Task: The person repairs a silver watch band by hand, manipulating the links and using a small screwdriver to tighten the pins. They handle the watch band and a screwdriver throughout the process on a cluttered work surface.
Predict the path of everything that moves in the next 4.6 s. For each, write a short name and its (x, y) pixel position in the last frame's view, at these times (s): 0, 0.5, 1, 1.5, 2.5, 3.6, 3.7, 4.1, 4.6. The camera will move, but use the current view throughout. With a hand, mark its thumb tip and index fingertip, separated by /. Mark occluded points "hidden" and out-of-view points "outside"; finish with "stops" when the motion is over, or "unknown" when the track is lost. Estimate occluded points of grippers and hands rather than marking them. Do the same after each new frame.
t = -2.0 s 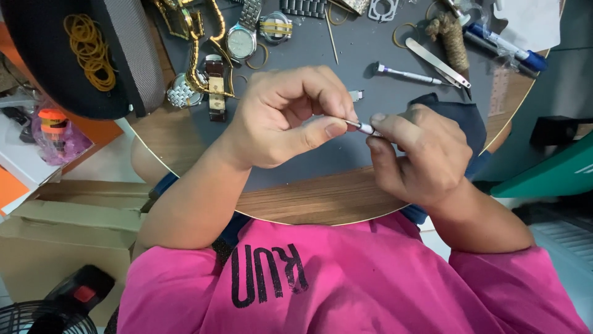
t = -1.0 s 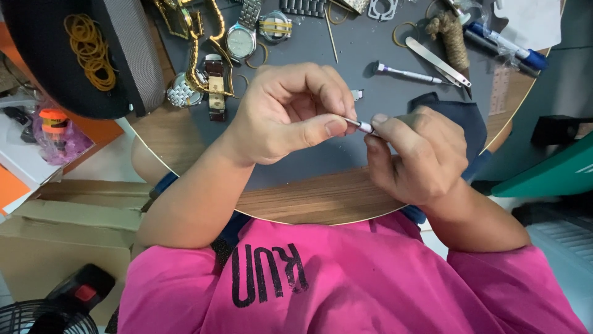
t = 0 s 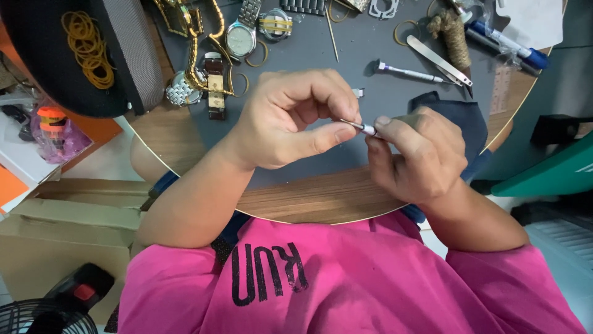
small silver precision screwdriver: (372, 132) (379, 114) (368, 118) (383, 150) (386, 111) (372, 116) stops
left hand: (352, 133)/(345, 122) (301, 79)/(317, 32) (311, 81)/(325, 73) (306, 60)/(324, 59) (299, 60)/(315, 56) stops
right hand: (375, 136)/(385, 123) (393, 123)/(388, 120) (383, 130)/(366, 130) (393, 143)/(378, 156) (372, 110)/(370, 97) (359, 112)/(355, 103) (359, 111)/(354, 104) stops

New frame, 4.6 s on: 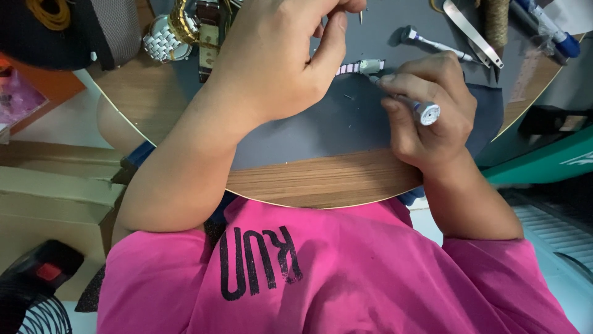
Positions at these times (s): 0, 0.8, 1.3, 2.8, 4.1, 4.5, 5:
small silver precision screwdriver: (406, 99) (394, 108) (412, 82) (431, 38) (421, 40) hidden hidden
silver link watch band: (355, 67) (355, 67) (377, 48) (405, 26) (374, 46) stops
left hand: (339, 16)/(356, 13) (353, 93)/(360, 53) (370, 60)/(362, 51) (385, 57)/outside (392, 48)/(399, 37) (335, 52)/(394, 24) (336, 52)/(409, 9)
right hand: (391, 91)/(386, 82) (380, 99)/(374, 83) (388, 72)/(380, 60) (400, 32)/(428, 36) (463, 34)/(468, 51) (449, 30)/(471, 46) (439, 37)/(433, 40)

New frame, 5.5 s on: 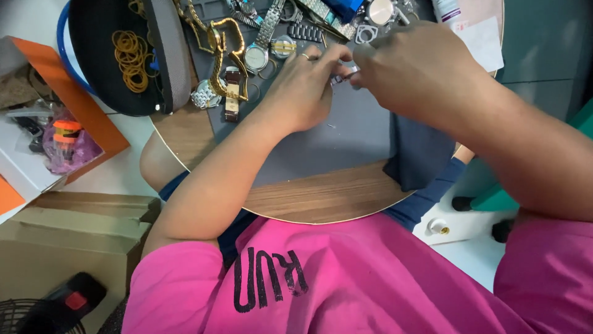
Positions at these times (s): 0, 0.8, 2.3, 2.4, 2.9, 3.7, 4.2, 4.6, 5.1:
left hand: (313, 86)/(349, 63) (319, 84)/(349, 63) (320, 85)/(348, 65) (320, 85)/(347, 65) (319, 84)/(345, 66) (321, 83)/(345, 66) (332, 85)/(346, 64) (335, 80)/(343, 68) (334, 78)/(343, 68)
right hand: (357, 77)/(385, 72) (365, 80)/(390, 71) (366, 86)/(398, 78) (366, 85)/(400, 78) (364, 84)/(397, 79) (366, 80)/(402, 83) (363, 85)/(398, 84) (364, 86)/(398, 85) (362, 86)/(405, 90)

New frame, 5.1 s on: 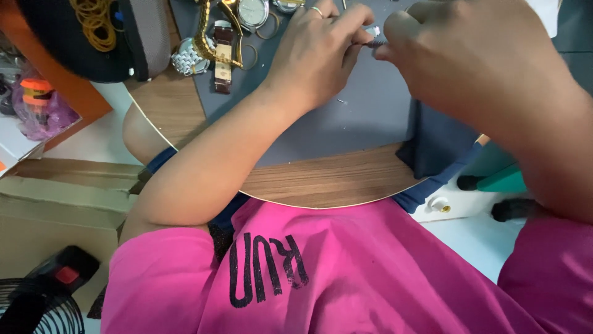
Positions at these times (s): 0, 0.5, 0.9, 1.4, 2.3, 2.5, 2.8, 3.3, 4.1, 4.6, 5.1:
silver link watch band: (369, 33) (356, 41) (355, 41) (352, 43) (350, 42) (350, 45) (351, 42) (350, 43) hidden hidden (356, 48)
left hand: (350, 41)/(364, 29) (337, 49)/(376, 1) (335, 46)/(372, 6) (333, 48)/(374, 2) (330, 50)/(364, 17) (327, 52)/(365, 11) (328, 52)/(359, 31) (327, 53)/(358, 27) (343, 43)/(365, 29) (355, 46)/(350, 45) (356, 43)/(343, 51)
right hand: (385, 54)/(442, 64) (382, 29)/(435, 56) (408, 28)/(422, 62) (402, 36)/(416, 62) (386, 48)/(416, 54) (413, 16)/(419, 59) (417, 17)/(422, 55) (408, 18)/(415, 57) (415, 19)/(422, 54) (406, 22)/(428, 52) (414, 26)/(407, 52)

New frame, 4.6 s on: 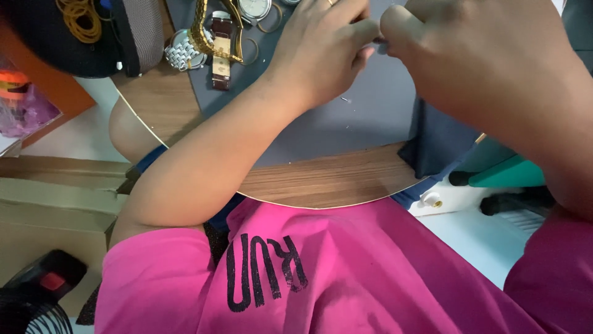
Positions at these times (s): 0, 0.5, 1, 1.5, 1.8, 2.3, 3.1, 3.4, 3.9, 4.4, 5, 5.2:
small silver precision screwdriver: (380, 41) (378, 41) (376, 41) (374, 40) (372, 41) hidden hidden hidden (484, 19) outside (438, 10) (437, 11)
silver link watch band: hidden (364, 45) (364, 43) (365, 43) (362, 43) (361, 44) hidden hidden (371, 33) (371, 37) (358, 53) (358, 53)
left hand: (362, 43)/(358, 41) (364, 39)/(350, 48) (363, 40)/(355, 55) (365, 42)/(363, 45) (367, 43)/(366, 46) (365, 42)/(361, 52) (352, 43)/(363, 52) (356, 49)/(369, 42) (369, 46)/(359, 33) (365, 46)/(376, 24) (366, 25)/(373, 12) outside
right hand: (419, 19)/(443, 52) (430, 24)/(421, 51) (426, 21)/(430, 63) (427, 22)/(429, 50) (421, 21)/(435, 54) (421, 25)/(428, 58) (435, 34)/(430, 66) (432, 25)/(432, 69) (496, 24)/(498, 27) (511, 10)/(494, 3) (461, 9)/(437, 11) (461, 11)/(442, 12)

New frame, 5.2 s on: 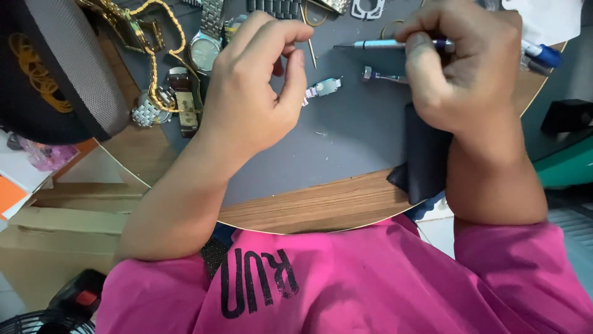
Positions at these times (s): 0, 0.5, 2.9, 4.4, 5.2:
small silver precision screwdriver: (396, 45) (425, 32) (460, 17) (418, 61) (416, 68)
left hand: (291, 54)/(306, 39) (318, 55)/(322, 39) (347, 39)/(355, 38) (293, 26)/(297, 38) (298, 28)/(306, 40)
right hand: (423, 43)/(401, 44) (453, 24)/(429, 31) outside/(487, 35) (449, 82)/(443, 57) (453, 88)/(441, 66)

